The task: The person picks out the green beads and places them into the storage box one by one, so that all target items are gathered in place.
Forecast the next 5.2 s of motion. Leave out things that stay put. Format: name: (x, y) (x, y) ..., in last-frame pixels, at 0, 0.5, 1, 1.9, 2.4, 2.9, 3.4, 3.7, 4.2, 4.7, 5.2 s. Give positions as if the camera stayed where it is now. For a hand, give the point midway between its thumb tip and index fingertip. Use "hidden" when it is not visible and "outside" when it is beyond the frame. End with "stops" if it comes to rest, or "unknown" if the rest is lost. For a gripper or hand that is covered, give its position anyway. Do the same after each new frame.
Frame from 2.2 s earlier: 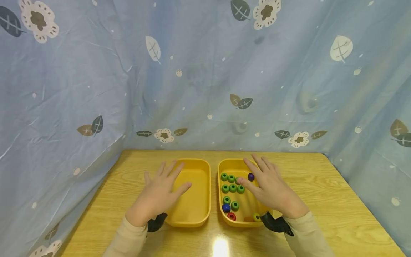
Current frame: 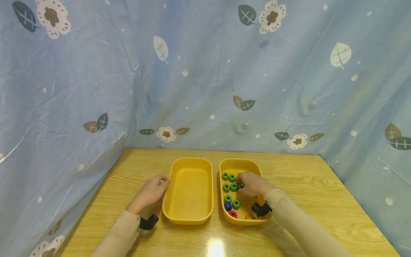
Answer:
green bead: (242, 186) (243, 189) (236, 187) (197, 175) (185, 170) (179, 173) stops
right hand: (240, 190) (240, 193) (235, 190) (194, 177) (182, 174) (178, 177) (178, 176) (178, 175) (186, 174) (201, 175) (217, 178)

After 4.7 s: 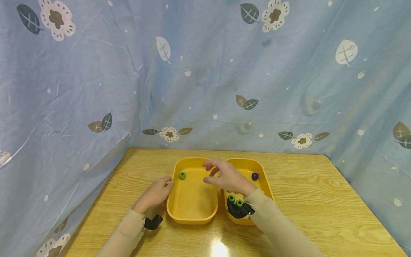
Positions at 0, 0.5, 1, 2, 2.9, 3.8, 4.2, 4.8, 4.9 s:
green bead: (240, 203) (240, 203) (240, 203) (240, 203) (239, 203) (246, 185) (246, 183) stops
right hand: (203, 174) (219, 177) (233, 178) (237, 199) (237, 207) (245, 188) (245, 186) stops

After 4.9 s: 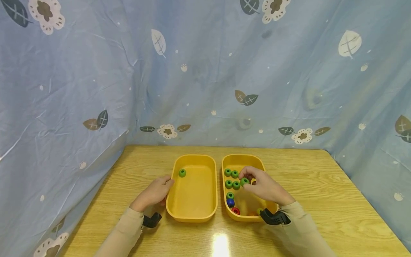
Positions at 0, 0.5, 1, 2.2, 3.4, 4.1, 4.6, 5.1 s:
green bead: (245, 183) (231, 179) (204, 175) (189, 171) (189, 174) stops
right hand: (244, 184) (228, 181) (201, 177) (188, 175) (199, 171) (219, 174) (230, 171) (233, 175)

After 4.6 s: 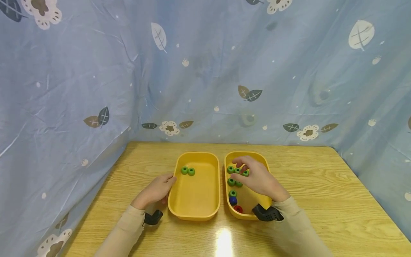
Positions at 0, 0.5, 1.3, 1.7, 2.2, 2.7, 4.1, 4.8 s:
green bead: (232, 193) (232, 193) (232, 193) (235, 194) (239, 195) (240, 185) (236, 180) (223, 176)
right hand: (233, 170) (236, 174) (233, 195) (235, 200) (237, 203) (237, 190) (233, 183) (221, 180)

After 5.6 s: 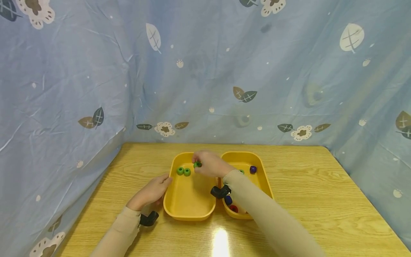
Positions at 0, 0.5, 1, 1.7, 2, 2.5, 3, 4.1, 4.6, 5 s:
green bead: (197, 165) (194, 168) (195, 170) stops
right hand: (194, 167) (195, 170) (194, 172) (198, 168) (208, 168) (228, 172) (241, 169) (236, 179) (235, 183) (234, 186)

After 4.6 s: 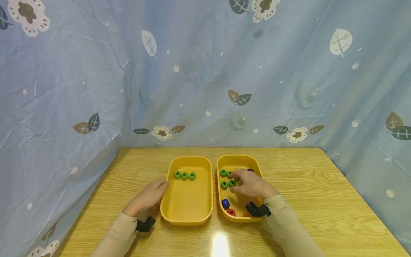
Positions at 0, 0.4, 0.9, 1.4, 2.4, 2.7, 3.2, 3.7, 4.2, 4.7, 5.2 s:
green bead: (232, 183) (232, 183) (235, 192) (235, 190) (233, 184) (231, 183) (230, 184) (228, 185) (220, 182) (209, 175) (199, 175)
right hand: (231, 185) (230, 188) (235, 196) (234, 194) (231, 186) (230, 186) (229, 187) (227, 187) (219, 185) (207, 177) (196, 177)

